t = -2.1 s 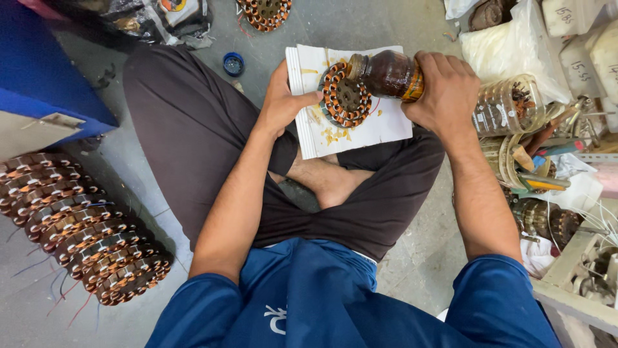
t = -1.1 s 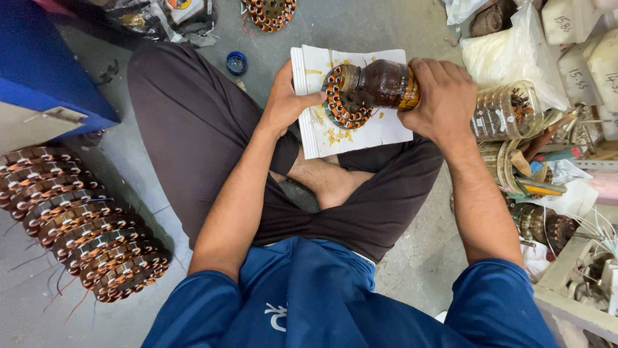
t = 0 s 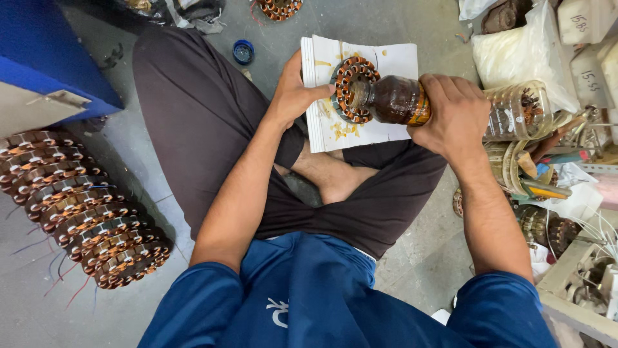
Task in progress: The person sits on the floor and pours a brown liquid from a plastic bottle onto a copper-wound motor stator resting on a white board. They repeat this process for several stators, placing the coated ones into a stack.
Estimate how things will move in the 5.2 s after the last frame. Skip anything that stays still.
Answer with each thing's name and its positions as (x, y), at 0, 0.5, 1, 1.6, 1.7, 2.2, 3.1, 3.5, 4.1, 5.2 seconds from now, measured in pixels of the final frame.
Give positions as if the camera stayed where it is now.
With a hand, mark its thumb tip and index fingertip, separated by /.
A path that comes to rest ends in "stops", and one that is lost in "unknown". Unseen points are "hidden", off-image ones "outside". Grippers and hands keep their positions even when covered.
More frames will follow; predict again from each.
plastic bottle of brown liquid: (400, 101) (400, 107) (397, 110) (397, 121) (401, 124) (408, 124) (410, 124) (421, 122) (428, 109) (421, 86)
right hand: (418, 111)/(424, 82) (414, 119)/(423, 86) (415, 121)/(424, 89) (416, 136)/(423, 104) (418, 138)/(426, 106) (422, 139)/(431, 109) (426, 140)/(435, 109) (435, 137)/(445, 109) (440, 126)/(450, 99) (437, 107)/(448, 76)

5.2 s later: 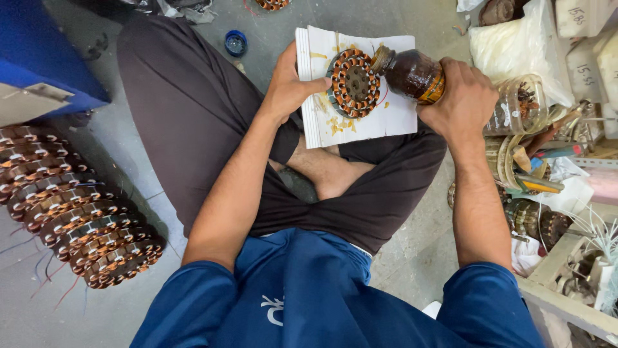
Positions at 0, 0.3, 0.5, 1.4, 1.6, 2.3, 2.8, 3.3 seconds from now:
plastic bottle of brown liquid: (416, 76) (416, 74) (416, 73) (402, 78) (404, 86) (406, 110) (406, 114) (494, 81)
copper-wound motor stator: (353, 83) (359, 88) (363, 90) (365, 91) (366, 89) (368, 87) (356, 74) (354, 77)
stained white board: (358, 87) (362, 92) (366, 94) (368, 92) (370, 92) (373, 91) (363, 78) (212, 253)
left hand: (329, 82)/(322, 47) (335, 88)/(328, 52) (338, 88)/(332, 53) (340, 86)/(334, 48) (341, 83)/(337, 45) (340, 84)/(333, 45) (323, 70)/(319, 47) (340, 86)/(324, 38)
right hand: (431, 99)/(443, 67) (431, 98)/(441, 65) (431, 96)/(441, 63) (424, 99)/(430, 65) (422, 103)/(430, 73) (424, 125)/(430, 92) (414, 135)/(427, 99) (447, 87)/(494, 79)

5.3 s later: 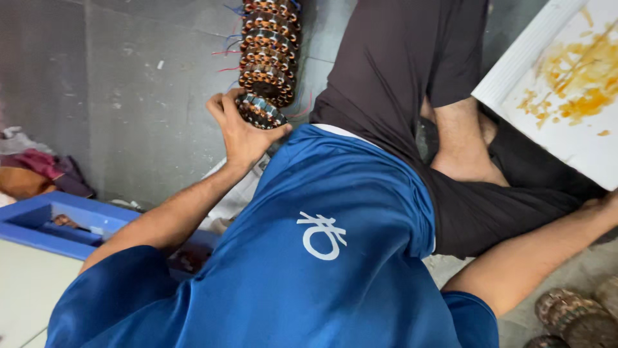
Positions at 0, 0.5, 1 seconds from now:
copper-wound motor stator: (260, 110) (275, 91) (264, 92)
left hand: (287, 125)/(237, 87) (302, 98)/(248, 78) (285, 102)/(228, 77)

